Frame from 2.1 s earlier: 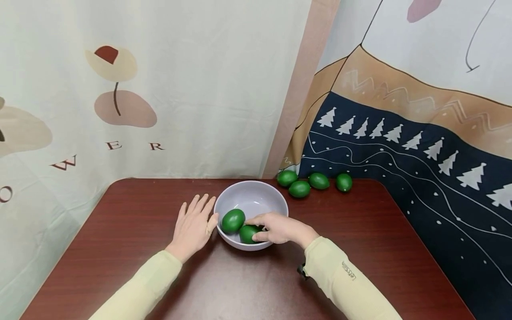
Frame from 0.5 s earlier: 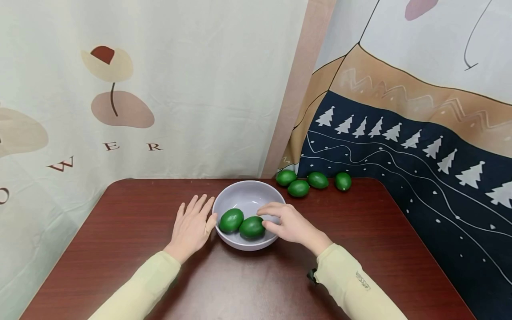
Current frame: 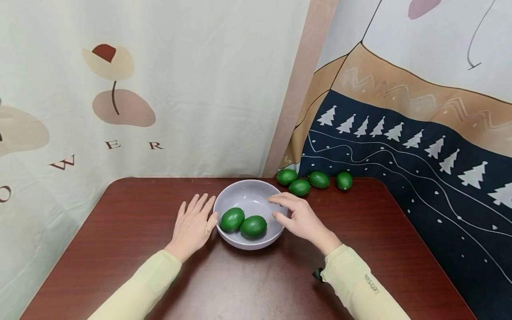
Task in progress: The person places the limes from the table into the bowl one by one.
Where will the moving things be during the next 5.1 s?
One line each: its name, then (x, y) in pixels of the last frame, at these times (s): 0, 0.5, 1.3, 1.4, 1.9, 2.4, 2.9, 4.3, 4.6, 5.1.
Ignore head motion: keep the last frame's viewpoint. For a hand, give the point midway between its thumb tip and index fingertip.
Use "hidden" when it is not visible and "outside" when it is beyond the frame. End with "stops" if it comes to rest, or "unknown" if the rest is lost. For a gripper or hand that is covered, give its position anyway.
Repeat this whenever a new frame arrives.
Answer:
right hand: (264, 208) (278, 198) (295, 192) (296, 192) (298, 192) (299, 189) (297, 186) (292, 187) stops

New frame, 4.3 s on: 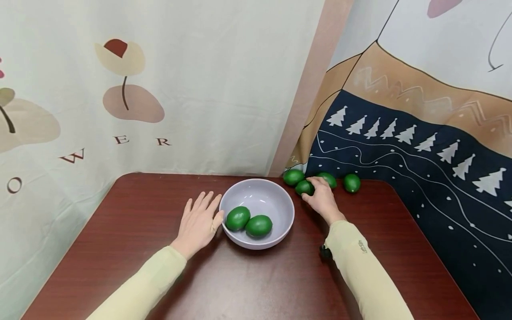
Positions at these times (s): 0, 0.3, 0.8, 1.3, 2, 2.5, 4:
green lime: (306, 188) (306, 188) (306, 190) (303, 192) (304, 197) (304, 200) (309, 199)
right hand: (299, 187) (299, 188) (299, 189) (297, 191) (297, 195) (297, 198) (303, 198)

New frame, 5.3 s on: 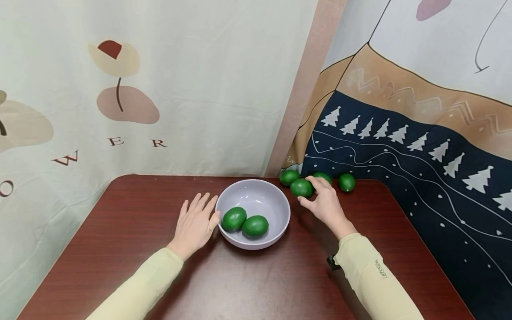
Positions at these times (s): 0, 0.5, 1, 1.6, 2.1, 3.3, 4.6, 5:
green lime: (302, 188) (298, 188) (294, 188) (290, 188) (286, 190) (275, 197) (265, 204) (263, 206)
right hand: (296, 188) (292, 188) (288, 188) (284, 188) (279, 189) (268, 197) (258, 204) (257, 206)

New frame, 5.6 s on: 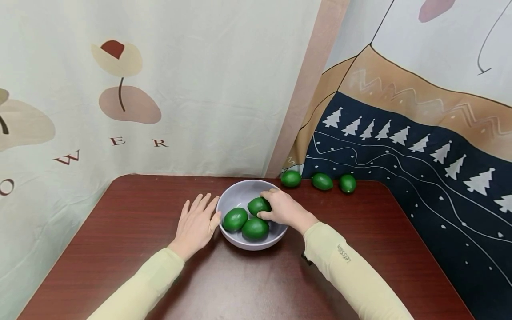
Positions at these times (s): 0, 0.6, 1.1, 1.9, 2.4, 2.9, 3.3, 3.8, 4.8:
right hand: (253, 207) (252, 211) (251, 210) (254, 202) (262, 195) (275, 188) (284, 185) (292, 183) (295, 180)

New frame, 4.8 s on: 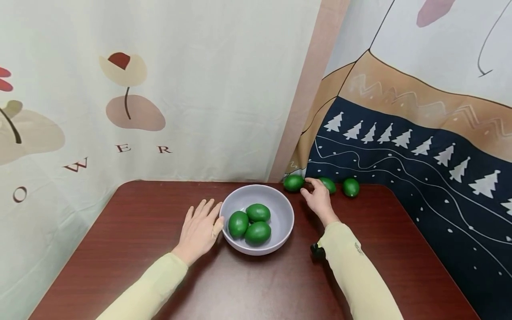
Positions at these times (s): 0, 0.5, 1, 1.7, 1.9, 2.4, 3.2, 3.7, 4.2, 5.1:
green lime: (294, 183) (294, 183) (294, 183) (293, 184) (293, 184) (294, 185) (297, 186) (301, 187) stops

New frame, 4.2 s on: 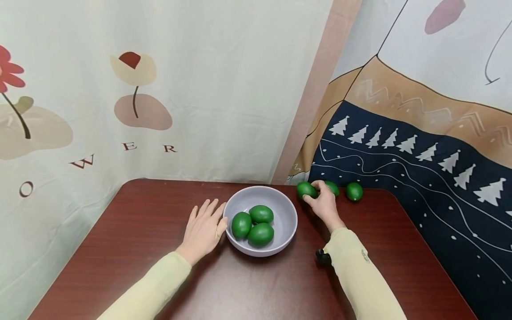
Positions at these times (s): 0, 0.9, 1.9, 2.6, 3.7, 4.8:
green lime: (307, 191) (305, 192) (296, 199) (288, 208) (283, 214) (278, 219)
right hand: (301, 191) (301, 192) (291, 199) (282, 208) (275, 215) (270, 219)

